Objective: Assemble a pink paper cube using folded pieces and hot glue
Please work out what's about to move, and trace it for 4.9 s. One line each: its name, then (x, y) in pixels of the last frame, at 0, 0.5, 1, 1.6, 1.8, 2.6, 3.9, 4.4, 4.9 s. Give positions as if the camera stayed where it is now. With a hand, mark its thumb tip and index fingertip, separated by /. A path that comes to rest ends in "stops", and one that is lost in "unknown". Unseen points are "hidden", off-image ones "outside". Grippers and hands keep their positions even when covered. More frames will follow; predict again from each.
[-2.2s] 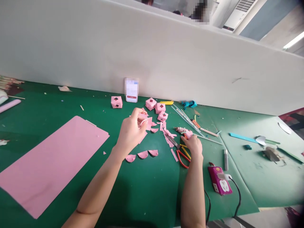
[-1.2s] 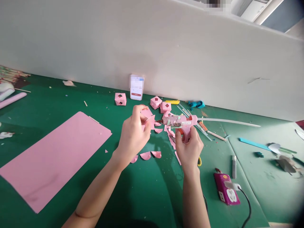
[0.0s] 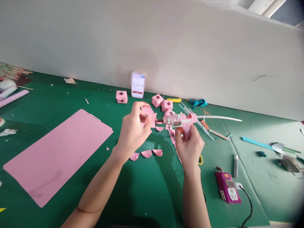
pink hot glue gun: (183, 120) (182, 120) (184, 119) (188, 119) (190, 126) hidden (193, 135) stops
folded pink paper piece: (152, 120) (151, 120) (152, 121) (153, 122) (154, 122) (161, 129) (166, 134) stops
left hand: (148, 118)/(148, 108) (148, 119)/(148, 107) (148, 119)/(149, 109) (149, 120)/(150, 110) (151, 120)/(151, 111) (159, 125)/(157, 115) (163, 131)/(167, 124) (160, 128)/(164, 121) (162, 129)/(163, 121)
right hand: (177, 129)/(185, 136) (176, 129)/(184, 137) (177, 128)/(186, 137) (180, 126)/(188, 134) (186, 130)/(189, 133) (180, 129)/(177, 129) (167, 132)/(167, 138) (165, 132)/(163, 135) (168, 135)/(165, 134)

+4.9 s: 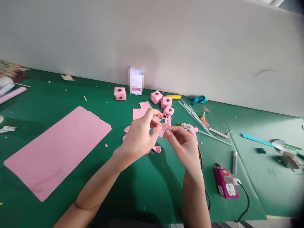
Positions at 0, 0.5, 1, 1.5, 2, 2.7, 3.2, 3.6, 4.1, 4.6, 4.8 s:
folded pink paper piece: (162, 129) (162, 129) (164, 131) (179, 124) (176, 123) (163, 133) (162, 135) (166, 137) (167, 137) stops
folded pink paper piece: (127, 130) (127, 130) (127, 130) (127, 130) (127, 130) hidden hidden hidden (157, 132) (165, 126) (165, 123)
left hand: (160, 125)/(161, 118) (158, 125)/(161, 117) (161, 128)/(163, 121) (143, 109)/(141, 103) (130, 130)/(129, 125) (130, 136)/(132, 123) (130, 131)/(134, 120) (135, 136)/(138, 119) (155, 144)/(161, 110) (165, 135)/(165, 108) (168, 124)/(164, 110)
right hand: (166, 131)/(164, 130) (182, 128)/(179, 139) (164, 130)/(165, 137) (182, 123)/(180, 130) (178, 122)/(177, 123) (165, 130)/(165, 132) (168, 133)/(164, 132) (165, 133)/(165, 131) (167, 128)/(151, 139) (167, 126)/(164, 130) (168, 125)/(165, 128)

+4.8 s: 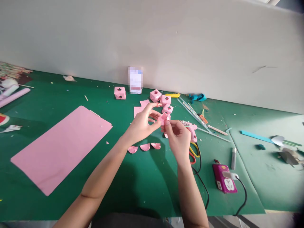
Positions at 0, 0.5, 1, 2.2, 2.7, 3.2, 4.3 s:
pink hot glue gun: (191, 129) (191, 129) (191, 129) (191, 129) (191, 129) (189, 125) (177, 111)
folded pink paper piece: (163, 119) (163, 119) (163, 122) (162, 122) (158, 120) (153, 118) (151, 118)
left hand: (165, 119)/(162, 106) (159, 120)/(161, 109) (162, 120)/(161, 112) (163, 118)/(158, 107) (155, 118)/(155, 106) (150, 117)/(150, 106) (145, 116)/(148, 104)
right hand: (166, 120)/(164, 124) (163, 121)/(164, 120) (166, 121)/(164, 124) (164, 120)/(164, 127) (190, 131)/(196, 136) (186, 130)/(193, 129) (179, 122)/(182, 117)

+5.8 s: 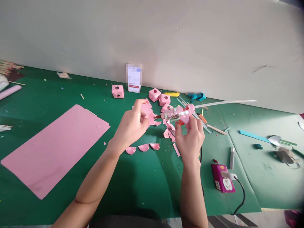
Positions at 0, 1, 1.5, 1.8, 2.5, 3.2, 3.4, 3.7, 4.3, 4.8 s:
pink hot glue gun: (181, 113) (182, 114) (183, 113) (183, 114) (189, 123) (193, 130) stops
folded pink paper piece: (151, 119) (152, 120) (151, 119) (151, 119) (151, 118) (159, 124) (160, 126) (159, 127) stops
left hand: (145, 118)/(148, 104) (148, 119)/(150, 107) (148, 118)/(149, 105) (146, 118)/(148, 105) (148, 116)/(148, 103) (157, 121)/(157, 108) (158, 122)/(159, 110) (157, 124)/(159, 110) (153, 125)/(159, 113) (154, 125)/(160, 114)
right hand: (179, 123)/(184, 116) (179, 124)/(185, 117) (180, 124)/(185, 118) (180, 124)/(185, 117) (186, 127)/(191, 128) (165, 123)/(162, 126) (166, 124)/(163, 126) (161, 127)/(161, 128) (158, 126)/(159, 131) (159, 126)/(159, 131)

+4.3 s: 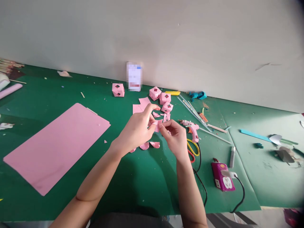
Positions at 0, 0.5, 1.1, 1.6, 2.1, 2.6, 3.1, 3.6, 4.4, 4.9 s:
folded pink paper piece: (158, 126) (158, 126) (159, 126) (161, 128) (162, 125) (161, 123) (160, 124) (158, 120) stops
right hand: (159, 124)/(159, 129) (159, 124)/(160, 129) (159, 126)/(158, 127) (161, 126)/(164, 134) (162, 124)/(164, 132) (160, 123)/(160, 128) (156, 124)/(155, 130) (157, 124)/(154, 131) (162, 122)/(160, 125) (162, 121)/(159, 122)

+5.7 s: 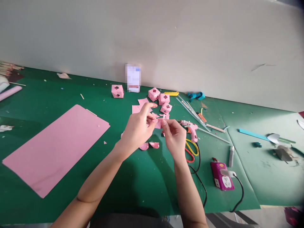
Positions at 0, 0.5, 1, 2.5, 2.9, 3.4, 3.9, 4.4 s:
folded pink paper piece: (159, 123) (154, 118) (153, 117) (150, 116) (149, 115) (150, 117) stops
left hand: (156, 119)/(157, 109) (149, 116)/(152, 105) (146, 116)/(150, 105) (144, 115)/(147, 103) (143, 115)/(145, 102) (144, 116)/(147, 104) stops
right hand: (162, 120)/(158, 124) (189, 125)/(195, 125) unknown

